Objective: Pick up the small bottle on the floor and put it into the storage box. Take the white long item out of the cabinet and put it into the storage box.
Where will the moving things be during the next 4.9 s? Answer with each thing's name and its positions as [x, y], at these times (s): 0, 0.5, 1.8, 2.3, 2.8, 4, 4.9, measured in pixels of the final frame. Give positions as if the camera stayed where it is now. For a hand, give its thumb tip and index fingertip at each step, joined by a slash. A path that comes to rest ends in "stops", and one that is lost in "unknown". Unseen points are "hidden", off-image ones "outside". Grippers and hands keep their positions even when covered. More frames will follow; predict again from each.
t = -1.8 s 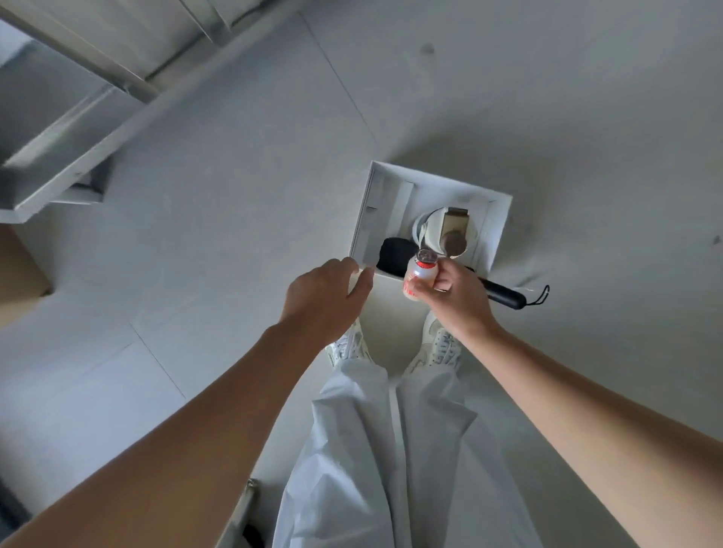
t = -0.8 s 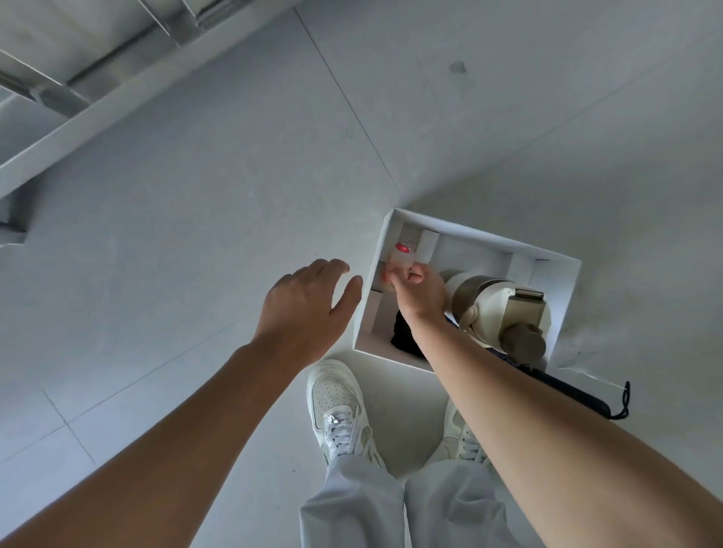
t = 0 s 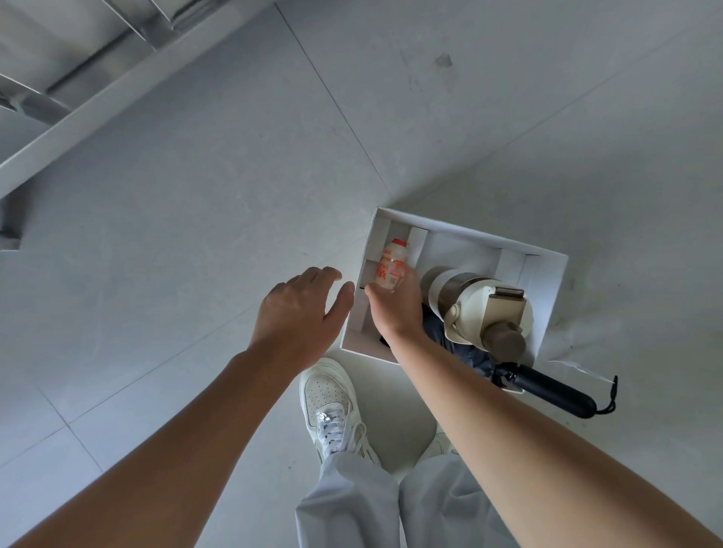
small bottle with red cap: [391, 263] [404, 253] [404, 253] [404, 253] hidden hidden hidden
right hand: [371, 287]/[383, 272] [377, 282]/[394, 254] unknown

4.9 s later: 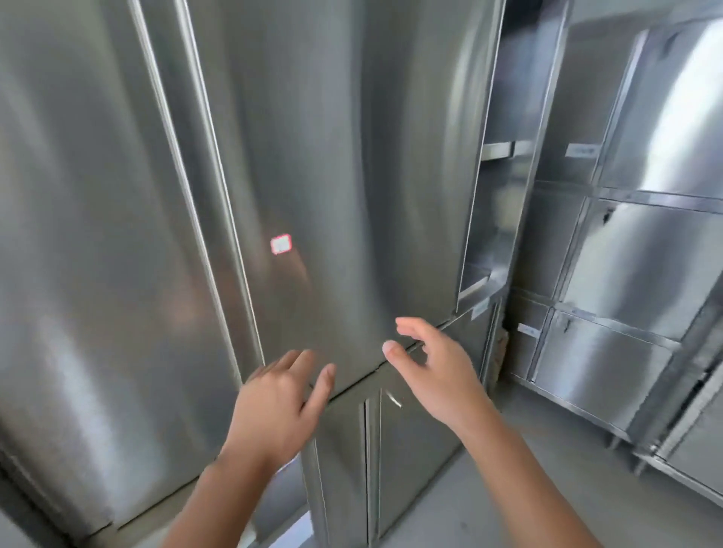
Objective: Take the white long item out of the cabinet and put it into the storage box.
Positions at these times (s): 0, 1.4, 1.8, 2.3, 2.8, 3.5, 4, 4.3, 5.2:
left hand: [328, 368]/[322, 369] [103, 507]/[112, 489] outside outside outside outside outside outside outside
right hand: [387, 343]/[394, 319] [180, 458]/[194, 422] outside/[229, 527] outside outside outside outside/[222, 540] outside/[219, 536] outside/[231, 536]

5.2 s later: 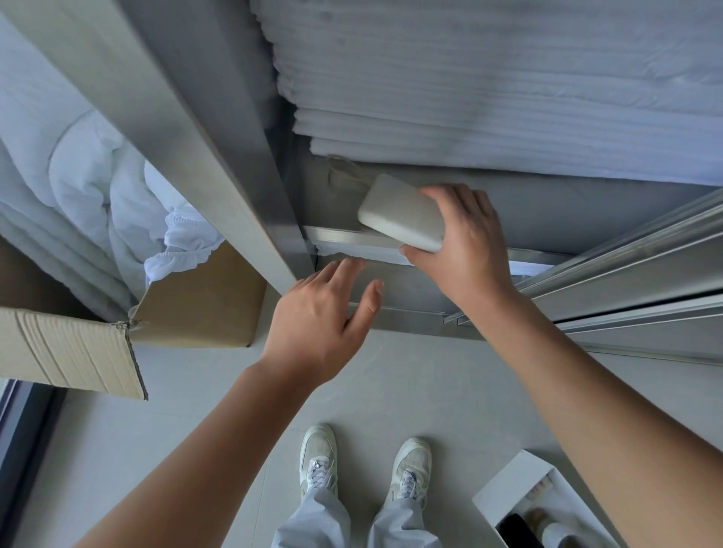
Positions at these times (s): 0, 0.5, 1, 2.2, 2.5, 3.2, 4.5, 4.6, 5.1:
white power bank with loop strap: [409, 214] [425, 295] [634, 530] hidden hidden hidden outside outside outside
left hand: [377, 282]/[365, 268] [379, 325]/[363, 308] unknown
right hand: [412, 246]/[426, 198] [420, 333]/[434, 291] outside unknown

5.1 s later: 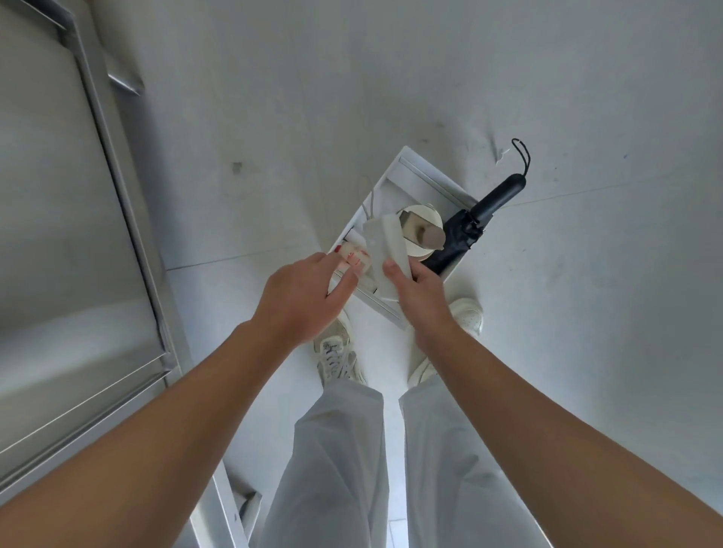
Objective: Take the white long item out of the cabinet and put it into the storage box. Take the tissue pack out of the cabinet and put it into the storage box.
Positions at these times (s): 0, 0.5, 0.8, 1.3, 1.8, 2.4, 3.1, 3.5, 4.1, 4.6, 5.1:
white power bank with loop strap: [387, 255] [373, 234] [370, 215] [374, 210] [374, 210] [374, 210] [374, 210] [374, 210] hidden hidden hidden
left hand: [354, 267]/[344, 272] [331, 247]/[327, 251] [330, 246]/[326, 252] [327, 244]/[323, 251] [330, 248]/[326, 254] [341, 225]/[333, 237] unknown
right hand: [385, 259]/[381, 255] [363, 235]/[363, 235] [353, 224]/[360, 217] [347, 219]/[366, 212] [349, 231]/[370, 221] [369, 220]/[383, 202] unknown

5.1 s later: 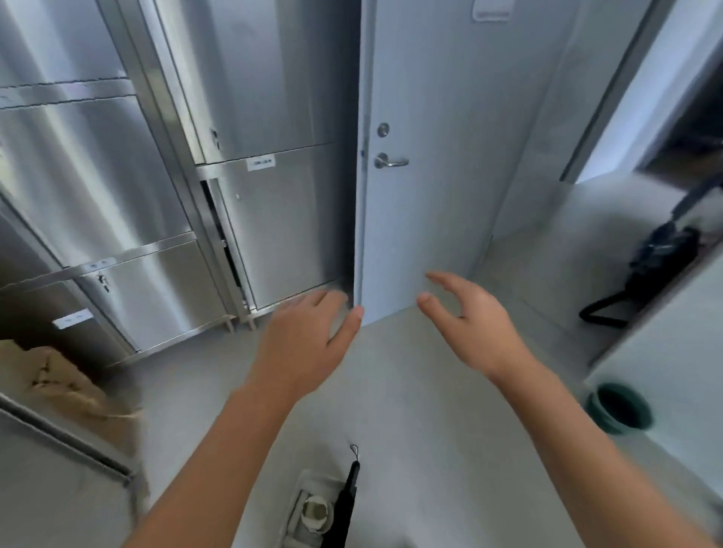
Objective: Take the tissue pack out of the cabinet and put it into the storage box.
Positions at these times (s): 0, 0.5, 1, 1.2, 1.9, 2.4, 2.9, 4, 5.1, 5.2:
stainless steel sliding cabinet door: [260, 70] [260, 70] [260, 70] [260, 70] [260, 70] [260, 70] [260, 70] [260, 70] outside [223, 2]
left hand: [358, 308]/[345, 308] [543, 267]/[512, 264] [408, 226]/[389, 231] [365, 200]/[349, 206] [249, 177]/[235, 193] [182, 188]/[174, 204] [155, 133]/[146, 148] [165, 101]/[167, 109] [184, 75]/[174, 61] [186, 76]/[175, 61]
right hand: [422, 294]/[425, 273] [588, 278]/[582, 260] [452, 221]/[445, 209] [396, 197]/[390, 184] [261, 175]/[247, 171] [185, 177]/[162, 176] [177, 132]/[170, 130] [180, 95]/[187, 96] [208, 87]/[221, 82] [210, 88]/[224, 83]

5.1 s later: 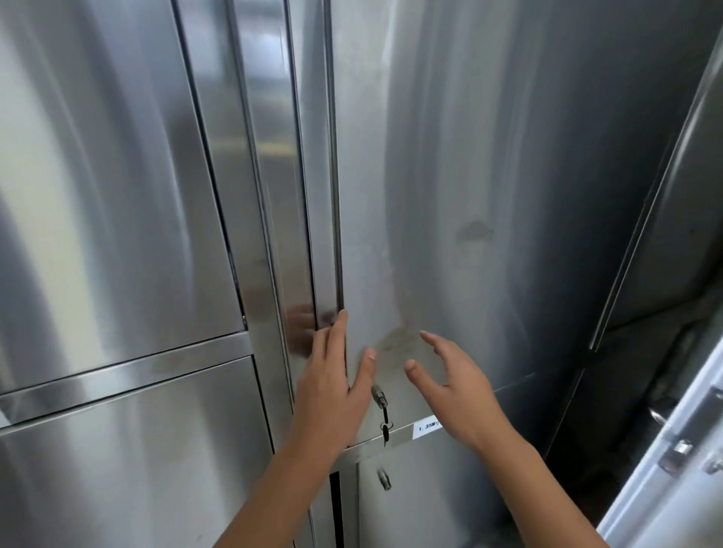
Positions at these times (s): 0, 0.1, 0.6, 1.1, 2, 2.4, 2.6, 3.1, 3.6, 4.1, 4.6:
stainless steel sliding cabinet door: [480, 198] [479, 202] [532, 201] [596, 191] [649, 198] [694, 180] stops
left hand: [372, 350]/[347, 309] [375, 352]/[349, 308] [425, 339]/[407, 298] [497, 320]/[482, 292] [558, 316]/[545, 295] [522, 316]/[510, 302] [525, 309]/[512, 295] [509, 269]/[499, 257] [514, 230]/[508, 221] [496, 233]/[491, 225] [457, 269]/[446, 259]
right hand: [408, 359]/[422, 328] [408, 356]/[423, 326] [455, 347]/[469, 320] [534, 342]/[542, 315] [581, 333]/[581, 311] [569, 333]/[567, 311] [568, 323]/[567, 301] [550, 268]/[562, 248] [551, 232]/[572, 211] [529, 235]/[547, 215] [484, 264]/[492, 245]

